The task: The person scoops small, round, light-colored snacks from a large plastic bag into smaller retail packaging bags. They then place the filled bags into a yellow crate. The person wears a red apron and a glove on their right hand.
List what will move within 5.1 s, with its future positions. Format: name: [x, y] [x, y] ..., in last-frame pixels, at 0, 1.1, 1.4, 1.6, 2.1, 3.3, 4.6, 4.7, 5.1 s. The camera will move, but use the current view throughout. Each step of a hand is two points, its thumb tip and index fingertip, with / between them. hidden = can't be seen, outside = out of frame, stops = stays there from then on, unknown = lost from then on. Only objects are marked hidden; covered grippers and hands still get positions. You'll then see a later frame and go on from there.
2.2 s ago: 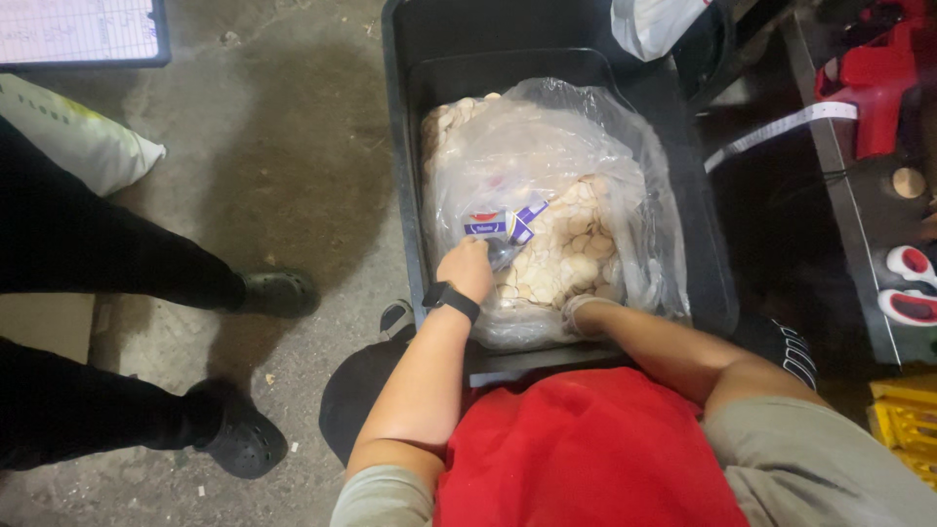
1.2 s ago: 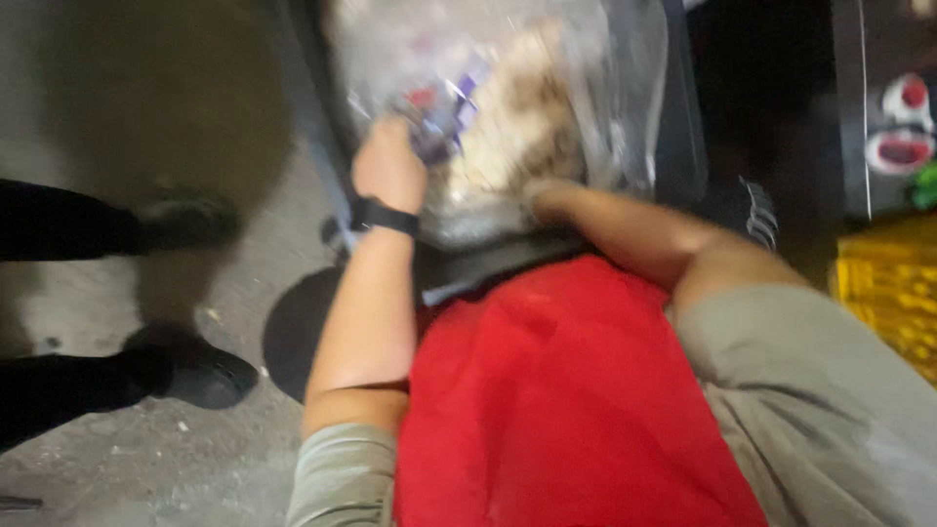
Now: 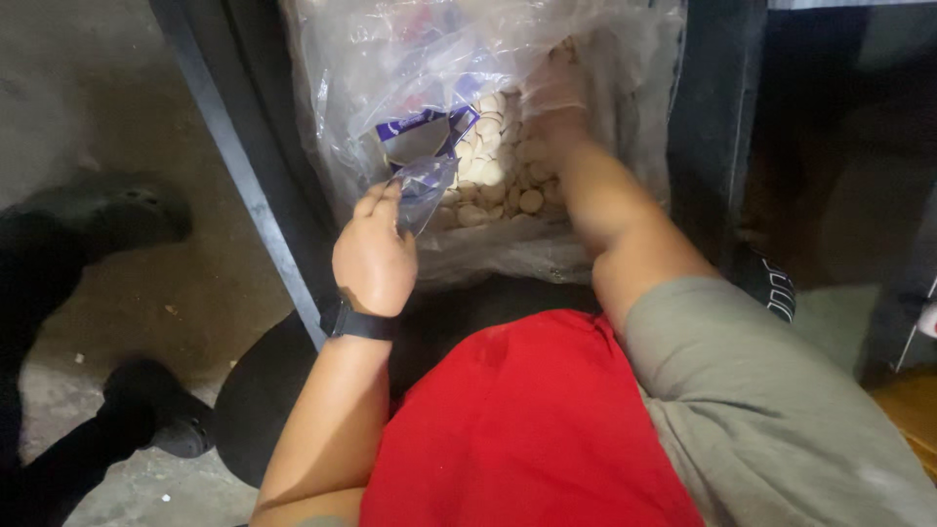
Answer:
purple and clear snack pouch: [417, 151] [434, 164] [433, 176] [431, 185] [429, 220] [406, 255] [425, 232] [426, 233] [419, 234]
handful of round pale snacks: hidden hidden hidden [523, 138] [530, 208] [456, 275] [464, 292] [463, 288] hidden
left hand: [397, 231]/[397, 183] [417, 241]/[419, 197] [415, 244]/[417, 200] [408, 243]/[416, 209] [413, 252]/[421, 242] [442, 286]/[462, 267] [460, 270]/[464, 259] stops
right hand: [521, 85]/[533, 64] [530, 73]/[540, 38] [538, 92]/[553, 78] [514, 144]/[511, 133] [560, 208]/[503, 192] [477, 296]/[424, 265] [465, 297]/[450, 287] [466, 295]/[456, 285] [444, 259]/[437, 241]

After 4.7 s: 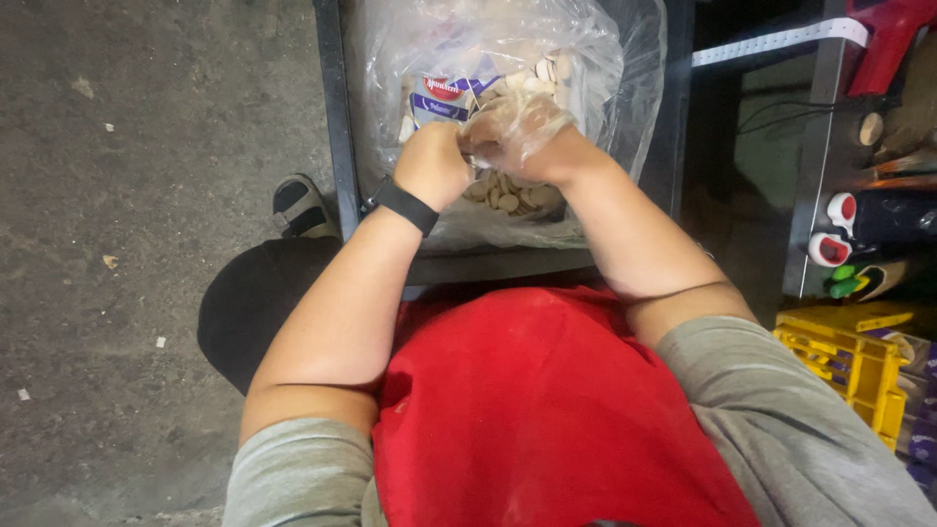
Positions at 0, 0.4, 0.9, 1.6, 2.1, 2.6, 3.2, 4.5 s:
purple and clear snack pouch: [442, 114] [439, 109] [447, 106] [452, 101] [453, 100] [451, 99] [449, 96] [449, 124]
left hand: [467, 155]/[469, 148] [468, 151]/[474, 143] [459, 142]/[460, 125] [458, 153]/[452, 135] [455, 160]/[452, 135] [455, 157]/[454, 134] [456, 155]/[453, 134] [436, 134]/[439, 123]
right hand: [479, 149]/[471, 142] [464, 119]/[460, 104] [510, 93]/[507, 85] [524, 176]/[517, 151] [516, 194]/[509, 179] [514, 196]/[518, 189] [525, 195]/[526, 192] [553, 122]/[515, 109]

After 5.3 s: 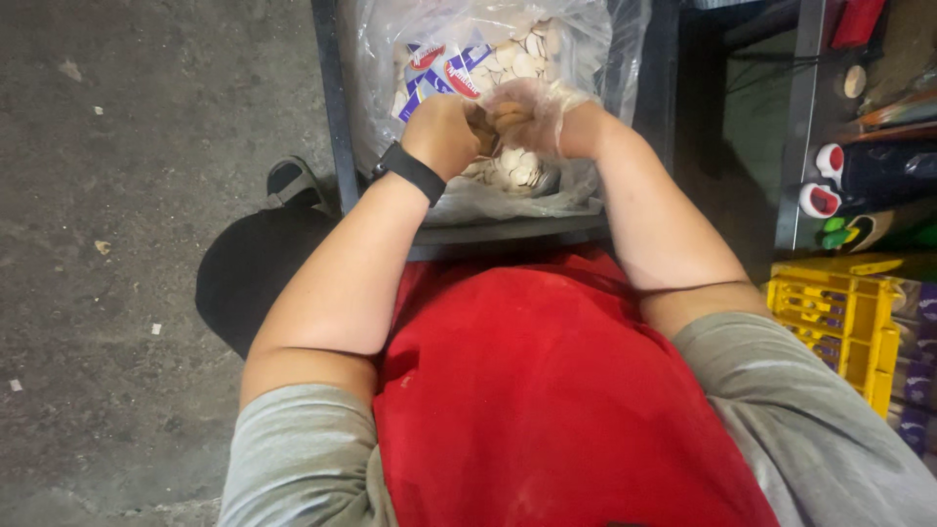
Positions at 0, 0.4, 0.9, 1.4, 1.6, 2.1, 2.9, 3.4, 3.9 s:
purple and clear snack pouch: [471, 132] [478, 134] [490, 133] [563, 117] [569, 153] [535, 127] [523, 160] [540, 148] [535, 138]
left hand: [482, 132]/[487, 123] [491, 132]/[485, 120] [469, 96]/[461, 66] [546, 145]/[548, 116] [539, 161]/[540, 126] [511, 146]/[508, 80] [510, 150]/[512, 106] [522, 173]/[523, 108] [533, 173]/[539, 118]
right hand: [503, 139]/[483, 108] [532, 115]/[501, 96] [524, 142]/[517, 136] [667, 116]/[648, 102] [632, 180]/[629, 126] [580, 157]/[578, 118] [576, 193]/[568, 187] [592, 160]/[579, 149] [596, 129]/[585, 116]

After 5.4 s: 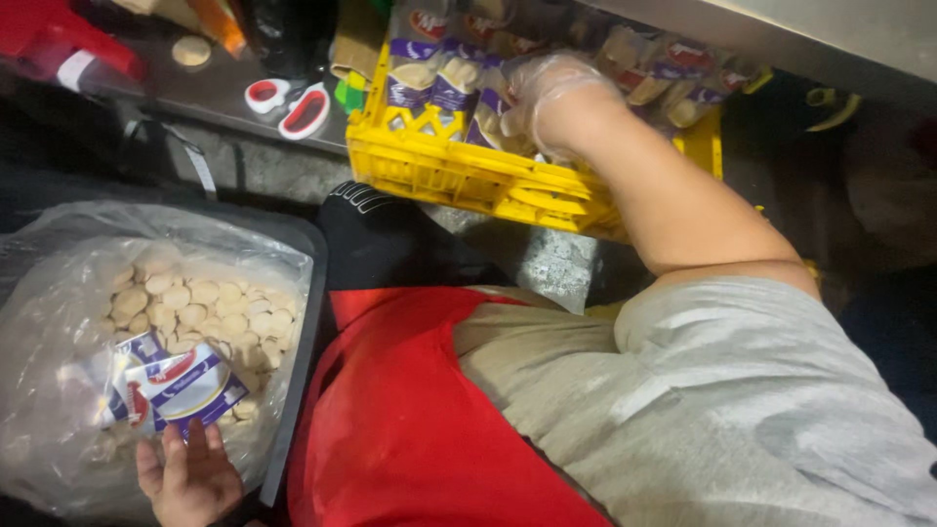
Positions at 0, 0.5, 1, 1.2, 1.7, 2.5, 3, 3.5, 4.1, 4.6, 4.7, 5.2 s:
left hand: [168, 438]/[135, 442] [170, 439]/[134, 443] [171, 431]/[122, 441] [179, 417]/[128, 430] [224, 417]/[186, 419] [226, 420]/[204, 421] [231, 416]/[208, 418] stops
right hand: [509, 131]/[522, 106] [612, 130]/[637, 90] [405, 202]/[398, 171] [258, 261]/[252, 242] [268, 334]/[270, 328] [271, 323]/[268, 316] [273, 319]/[266, 313] stops

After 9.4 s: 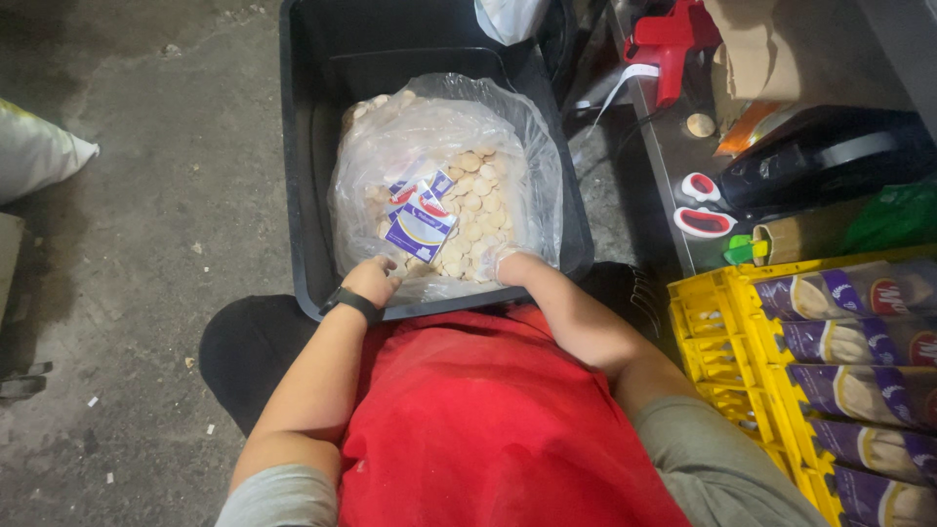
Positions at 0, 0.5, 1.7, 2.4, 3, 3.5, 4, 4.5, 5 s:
left hand: [403, 278]/[396, 262] [405, 279]/[397, 263] [416, 306]/[412, 281] [402, 264]/[399, 256] [404, 275]/[401, 258] [404, 269]/[399, 239] [404, 267]/[395, 220] stops
right hand: [478, 276]/[482, 265] [478, 278]/[482, 267] [475, 302]/[478, 296] [484, 294]/[488, 288] stops

